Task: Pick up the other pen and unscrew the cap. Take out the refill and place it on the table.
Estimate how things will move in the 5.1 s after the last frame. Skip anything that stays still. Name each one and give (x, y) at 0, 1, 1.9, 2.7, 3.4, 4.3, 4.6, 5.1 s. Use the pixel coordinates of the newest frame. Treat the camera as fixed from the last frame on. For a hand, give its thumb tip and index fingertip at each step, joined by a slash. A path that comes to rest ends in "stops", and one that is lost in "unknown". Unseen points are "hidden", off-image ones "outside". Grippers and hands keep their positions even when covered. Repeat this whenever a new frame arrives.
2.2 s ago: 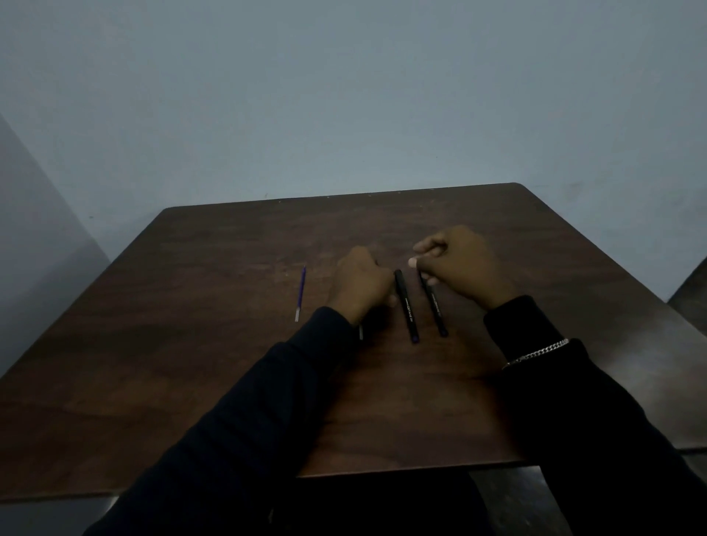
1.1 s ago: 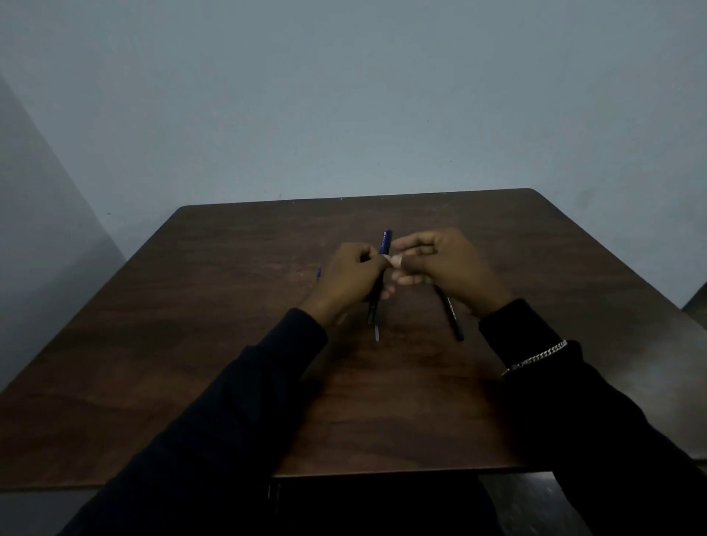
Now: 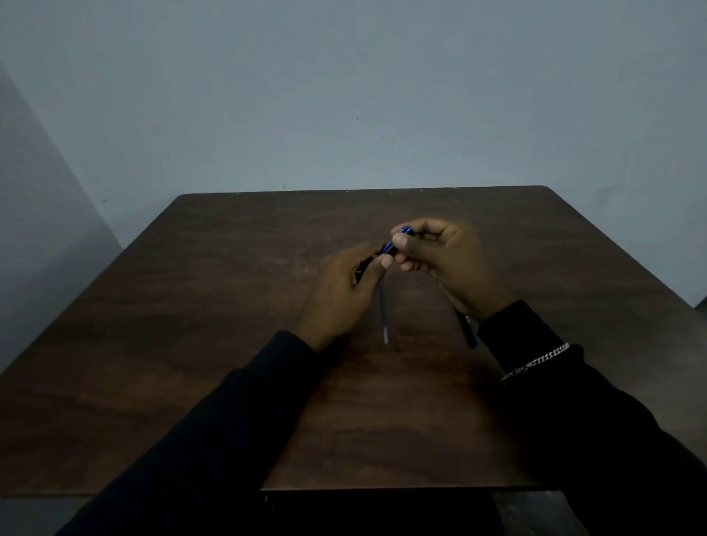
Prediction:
black pen cap with blue clip: (398, 240) (412, 295) stops
blue-tipped pen grip section: hidden (374, 237) (379, 240) (393, 258) (400, 253) (393, 260) (398, 257) (393, 262)
left hand: (385, 253)/(394, 256) (370, 243)/(366, 259) (374, 246)/(369, 265) (381, 264)/(375, 275) (380, 260)/(369, 285) (382, 263)/(373, 283) stops
right hand: (397, 240)/(393, 236) (399, 280)/(405, 277) (399, 266)/(411, 263) (393, 234)/(403, 268) (400, 251)/(396, 257) (387, 253)/(387, 249) (392, 255)/(390, 260) (390, 248)/(397, 270)

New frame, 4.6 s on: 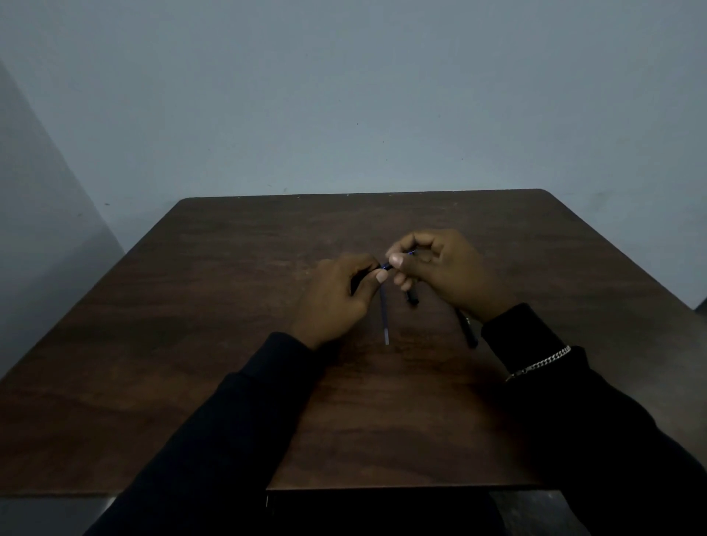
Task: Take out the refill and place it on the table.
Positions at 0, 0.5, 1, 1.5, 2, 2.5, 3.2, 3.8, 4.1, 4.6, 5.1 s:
blue-tipped pen grip section: (398, 260) (393, 265) (394, 264) (393, 263) (394, 262) (403, 257) (406, 246) (430, 230) (428, 268) (422, 278) (417, 292)
left hand: (381, 268)/(371, 289) (380, 268)/(370, 288) (382, 269)/(375, 288) (380, 267)/(384, 274) (380, 269)/(383, 274) (381, 270)/(383, 275) (382, 266)/(386, 273) (372, 259)/(375, 276) stops
right hand: (392, 257)/(390, 262) (390, 250)/(396, 272) (391, 249)/(396, 270) (392, 251)/(393, 261) (392, 251)/(398, 264) (391, 255)/(392, 267) (401, 255)/(397, 241) (429, 226)/(430, 211) (421, 266)/(429, 268) (419, 280)/(426, 280) (420, 281)/(432, 284)

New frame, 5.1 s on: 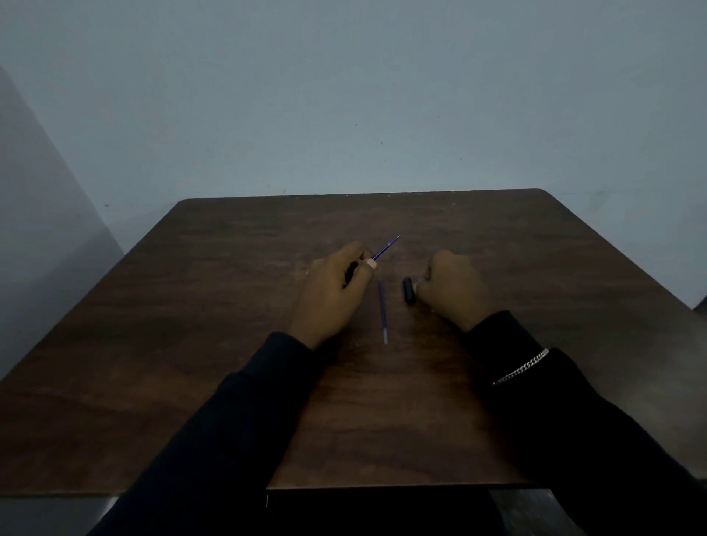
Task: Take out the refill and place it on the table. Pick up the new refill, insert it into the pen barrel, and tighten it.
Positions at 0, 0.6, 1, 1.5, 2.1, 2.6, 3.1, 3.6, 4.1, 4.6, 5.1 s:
black pen barrel: (350, 272) (352, 272) (353, 275) (302, 242) (275, 242) (279, 240) (318, 249) (330, 254) (334, 256) (342, 265) (350, 269)
blue ink refill: (380, 253) (378, 254) (377, 255) (363, 248) (307, 304) (297, 305) (305, 315) stops
blue ink refill: (383, 312) (383, 312) (383, 312) (383, 312) (383, 312) (383, 312) (383, 312) (377, 326) (365, 248) (384, 208) (382, 215)
left hand: (369, 259)/(369, 276) (369, 259)/(372, 276) (371, 262)/(372, 279) (298, 235)/(315, 253) (266, 239)/(288, 249) (269, 238)/(291, 248) (308, 248)/(326, 259) (321, 254)/(336, 264) (324, 256)/(340, 265) (342, 258)/(360, 260) (349, 264)/(364, 267)
right hand: (420, 280)/(431, 284) (432, 267)/(421, 266) (383, 259)/(381, 261) (388, 223)/(388, 231) (329, 280)/(335, 272) (330, 278)/(337, 276) (377, 265)/(383, 268) (371, 286)/(372, 284) (377, 232)/(375, 247) (398, 200)/(394, 193) (393, 208)/(388, 200)

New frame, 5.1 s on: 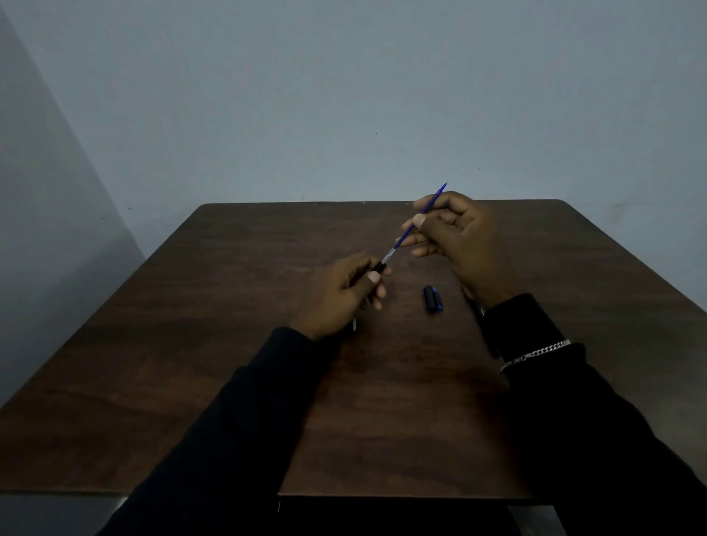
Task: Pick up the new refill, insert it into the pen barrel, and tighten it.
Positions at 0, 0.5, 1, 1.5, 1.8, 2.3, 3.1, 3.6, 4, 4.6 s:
blue-tipped pen grip section: (437, 300) (437, 300) (437, 300) (437, 300) (437, 300) (439, 300) (443, 301) (446, 278) (434, 216) (421, 224)
blue ink refill: (414, 223) (394, 245) (391, 253) (391, 252) (391, 250) (391, 251) (395, 252) stops
right hand: (418, 216)/(414, 208) (393, 244)/(387, 237) (390, 245)/(388, 244) (406, 255)/(393, 240) (445, 278)/(444, 280) (447, 286)/(446, 287) (446, 284)/(447, 286) (441, 267)/(455, 277) (440, 213)/(438, 216) (424, 221)/(421, 221)

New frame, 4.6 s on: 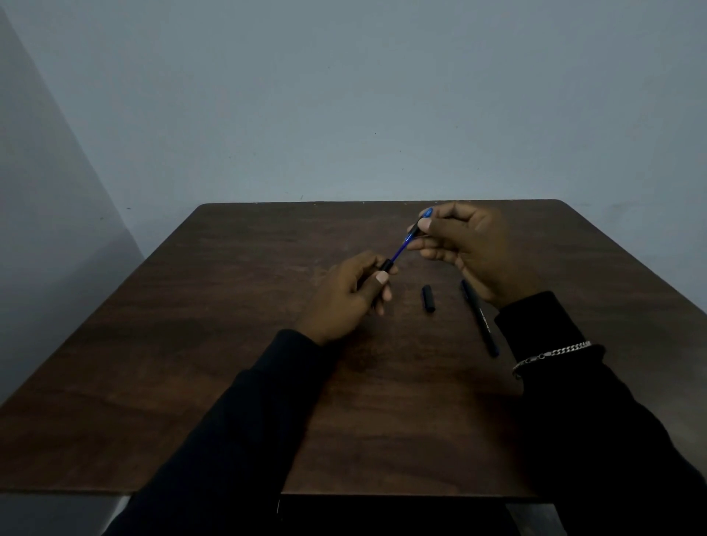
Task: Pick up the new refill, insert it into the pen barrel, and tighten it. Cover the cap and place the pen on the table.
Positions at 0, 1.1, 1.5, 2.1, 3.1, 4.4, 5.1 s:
black pen barrel: (379, 272) (365, 280) (364, 280) (365, 281) (367, 282) (368, 282) (362, 273)
blue-tipped pen grip section: (420, 223) (400, 263) (407, 258) (409, 260) (402, 269) (412, 263) (393, 247)
left hand: (381, 270)/(396, 275) (383, 271)/(386, 284) (382, 272)/(387, 285) (384, 274)/(390, 287) (385, 275)/(390, 288) (386, 278)/(390, 289) (374, 265)/(373, 279)
right hand: (423, 221)/(420, 220) (398, 244)/(410, 269) (400, 269)/(395, 255) (398, 274)/(393, 253) (394, 254)/(415, 280) (402, 271)/(401, 268) (420, 269)/(427, 272)

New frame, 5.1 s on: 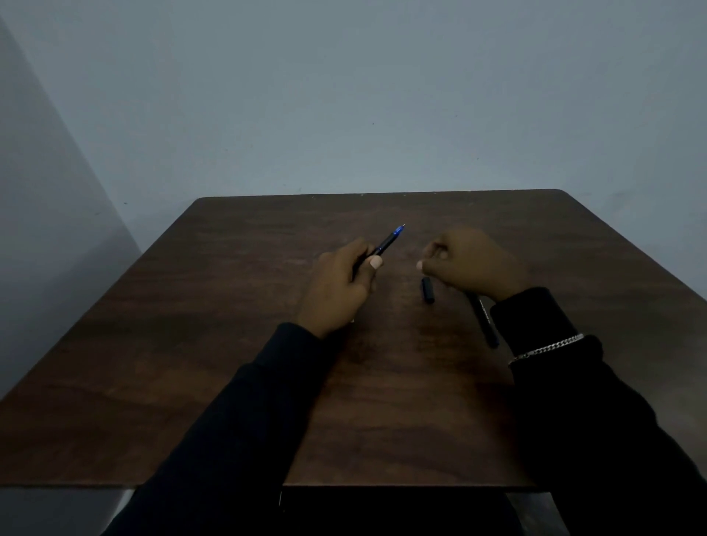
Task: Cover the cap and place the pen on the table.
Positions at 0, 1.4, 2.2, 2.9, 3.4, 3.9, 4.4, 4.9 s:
black pen barrel: (360, 264) (365, 266) (395, 278) (456, 323) (463, 325) (460, 318) (460, 318) hidden
black pen cap with blue clip: (428, 290) (424, 216) (412, 247) (447, 278) (448, 283) (449, 290) (449, 290) hidden
blue ink refill: hidden hidden hidden (359, 301) (359, 301) (359, 301) (352, 313) (415, 318)
blue ink refill: hidden hidden hidden (356, 304) (356, 304) (356, 304) (342, 313) (396, 324)
left hand: (373, 256)/(371, 271) (381, 262)/(379, 275) (404, 265)/(400, 286) (452, 299)/(442, 297) (459, 301)/(447, 302) (378, 268)/(373, 275) (333, 272)/(326, 281) (386, 295)/(381, 299)
right hand: (419, 260)/(427, 264) (427, 205)/(435, 203) (412, 233)/(414, 229) (446, 276)/(452, 269) (453, 279)/(461, 268) (411, 263)/(424, 273) (345, 275)/(353, 275) (400, 281)/(416, 299)

